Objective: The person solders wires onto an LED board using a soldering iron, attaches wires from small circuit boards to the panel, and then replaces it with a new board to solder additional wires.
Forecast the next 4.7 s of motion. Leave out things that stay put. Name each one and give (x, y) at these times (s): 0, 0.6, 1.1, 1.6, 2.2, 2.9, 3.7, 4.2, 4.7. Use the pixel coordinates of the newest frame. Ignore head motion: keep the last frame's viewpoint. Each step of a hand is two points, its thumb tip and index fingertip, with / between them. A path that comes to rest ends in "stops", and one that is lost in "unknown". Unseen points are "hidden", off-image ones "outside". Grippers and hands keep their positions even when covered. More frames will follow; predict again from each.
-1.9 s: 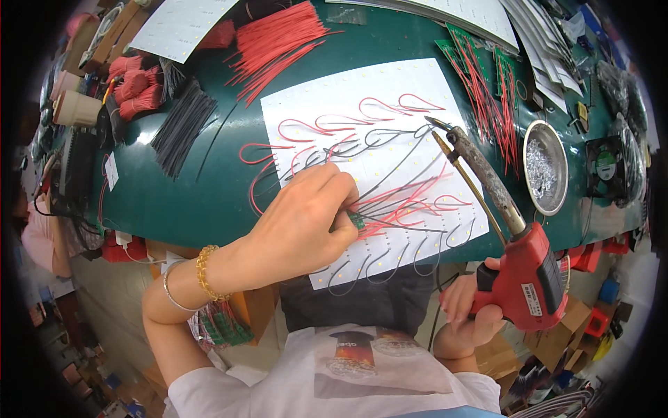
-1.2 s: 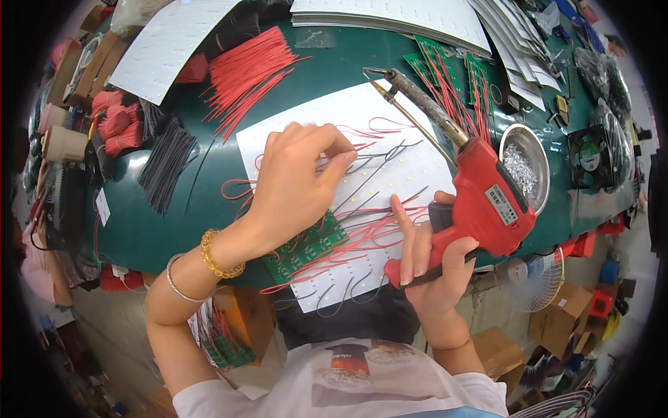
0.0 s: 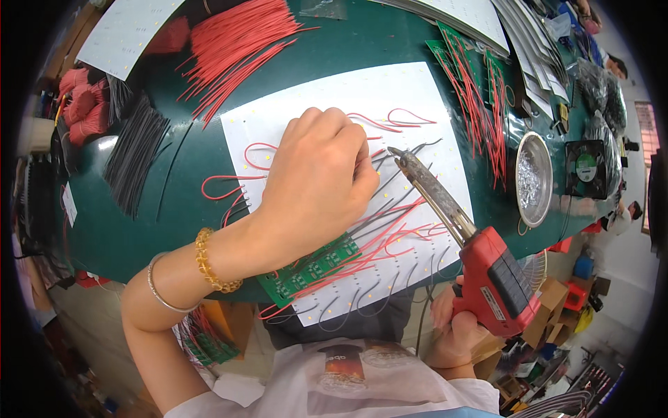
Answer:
red soldering gun: (488, 268) (497, 271) (487, 257) (483, 252) (503, 277) (520, 300) (551, 272) (530, 186) (544, 248)
green circuit board with wires: (309, 266) (309, 266) (309, 266) (309, 266) (309, 266) (336, 250) (314, 278) (319, 264) (326, 259)
right hand: (459, 324)/(459, 270) (471, 325)/(466, 263) (462, 314)/(461, 260) (459, 310)/(459, 254) (472, 333)/(469, 262) (495, 340)/(490, 279) (532, 318)/(506, 254) (533, 223)/(493, 175) (533, 296)/(507, 237)

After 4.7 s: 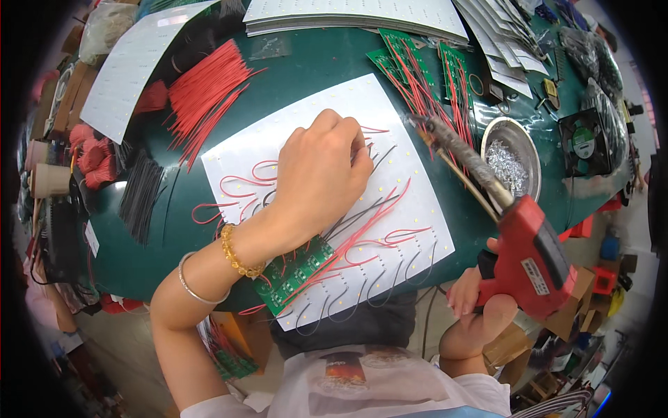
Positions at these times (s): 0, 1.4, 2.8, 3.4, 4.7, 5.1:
red soldering gun: (526, 245) (488, 231) (524, 252) (545, 280) (454, 292) (455, 308)
green circuit board with wires: (293, 272) (293, 272) (293, 272) (293, 272) (295, 224) (271, 167)
green circuit board with wires: (403, 56) (403, 56) (403, 56) (393, 55) (314, 286) (314, 286)
left hand: (358, 152)/(351, 151) (355, 154)/(347, 153) (355, 140)/(348, 138) (392, 31)/(373, 19) (265, 250)/(246, 243) (242, 156)/(241, 151)
right hand: (510, 301)/(487, 237) (480, 287)/(467, 239) (516, 302)/(486, 249) (532, 313)/(515, 268) (406, 326)/(413, 270) (404, 336)/(412, 279)

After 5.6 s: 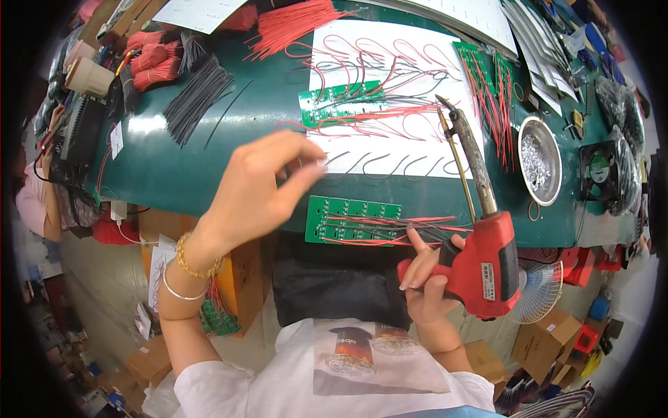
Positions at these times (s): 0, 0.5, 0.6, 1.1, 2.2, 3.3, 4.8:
red soldering gun: (488, 255) (487, 242) (486, 241) (488, 200) (454, 253) (455, 241) (509, 267)
green circuit board with wires: (353, 222) (353, 226) (357, 225) (336, 192) (326, 202) (326, 202) (345, 202)
left hand: (308, 160)/(311, 146) (316, 234)/(331, 221) (319, 236)/(333, 226) (311, 201)/(313, 195) (286, 155)/(283, 151) (289, 157)/(281, 155) (311, 213)/(329, 200)
right hand: (438, 282)/(451, 224) (431, 267)/(447, 213) (429, 265)/(445, 211) (447, 244)/(439, 186) (425, 314)/(418, 254) (427, 299)/(422, 240) (486, 318)/(468, 256)

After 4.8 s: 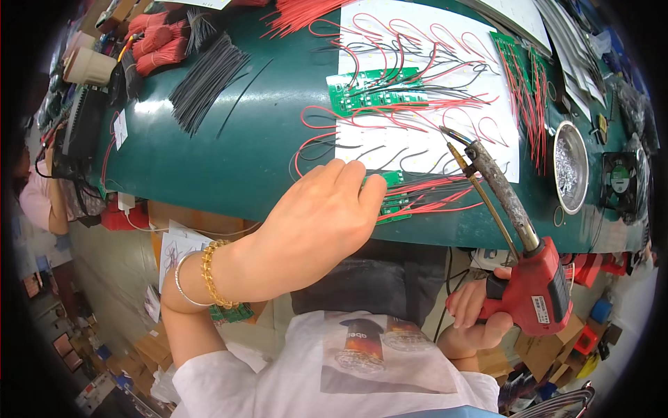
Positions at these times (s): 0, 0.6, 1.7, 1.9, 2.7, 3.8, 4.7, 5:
red soldering gun: (536, 278) (541, 257) (540, 247) (516, 257) (513, 251) (514, 247) (520, 250) (519, 254)
green circuit board with wires: (376, 200) (365, 204) (345, 216) stops
left hand: (338, 210)/(358, 197) (335, 213)/(344, 208) (357, 145)/(354, 141) (360, 148)/(358, 145) (359, 145)/(358, 143) (363, 143)/(359, 140) (366, 138)/(361, 140) (361, 137)/(356, 137)
right hand: (511, 328)/(496, 261) (518, 303)/(496, 235) (511, 307)/(486, 224) (508, 319)/(479, 253) (500, 302)/(479, 245) stops

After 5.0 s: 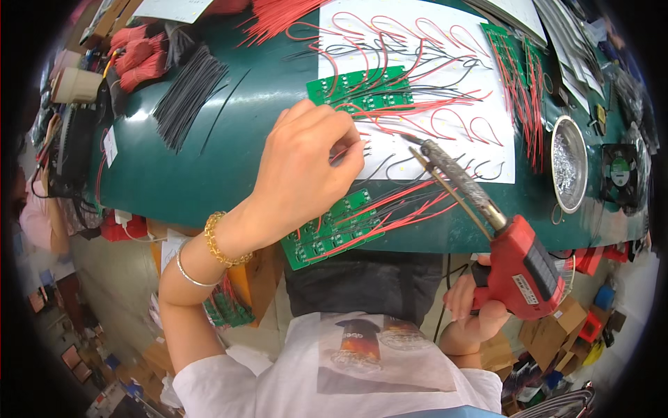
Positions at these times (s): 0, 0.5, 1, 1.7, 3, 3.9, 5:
red soldering gun: (518, 259) (543, 280) (563, 249) (531, 198) (516, 271) (523, 267) (536, 269)
green circuit board with wires: (334, 230) (364, 220) (359, 221) (363, 217) (341, 236) stops
left hand: (350, 143)/(345, 143) (335, 219)/(350, 209) (357, 218)/(369, 209) (390, 225)/(399, 201) (390, 154)/(388, 152) (387, 155)/(385, 152) (393, 150)/(392, 148)
right hand: (501, 309)/(481, 248) (523, 326)/(506, 262) (538, 298)/(511, 226) (527, 262)/(470, 184) (487, 319)/(484, 267) (506, 316)/(488, 256) (519, 316)/(500, 254)

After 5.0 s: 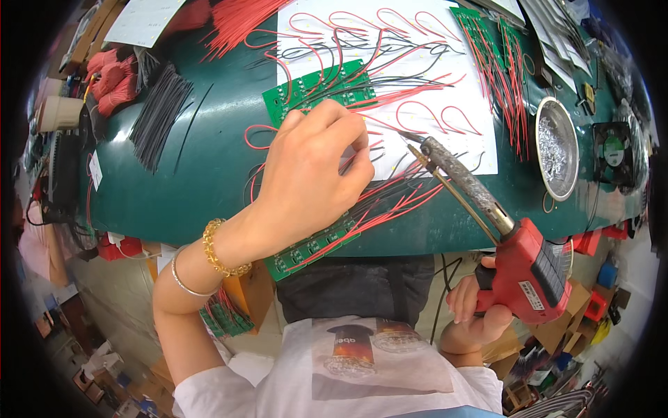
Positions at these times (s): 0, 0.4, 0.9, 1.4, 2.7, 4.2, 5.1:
red soldering gun: (524, 263) (542, 276) (546, 285) (566, 263) (527, 257) (529, 264) (554, 278)
green circuit board with wires: (311, 246) (311, 246) (337, 230) (345, 244) (342, 243) (342, 243) (365, 234)
left hand: (357, 152)/(355, 150) (326, 190)/(328, 187) (330, 213)/(349, 203) (381, 215)/(385, 203) (392, 146)/(389, 146) (394, 157)/(391, 158) (379, 203)/(387, 194)
right hand: (508, 316)/(485, 249) (527, 326)/(505, 256) (526, 332)/(510, 263) (543, 313)/(525, 240) (518, 308)/(491, 252) (514, 309)/(497, 259) (539, 322)/(522, 262)

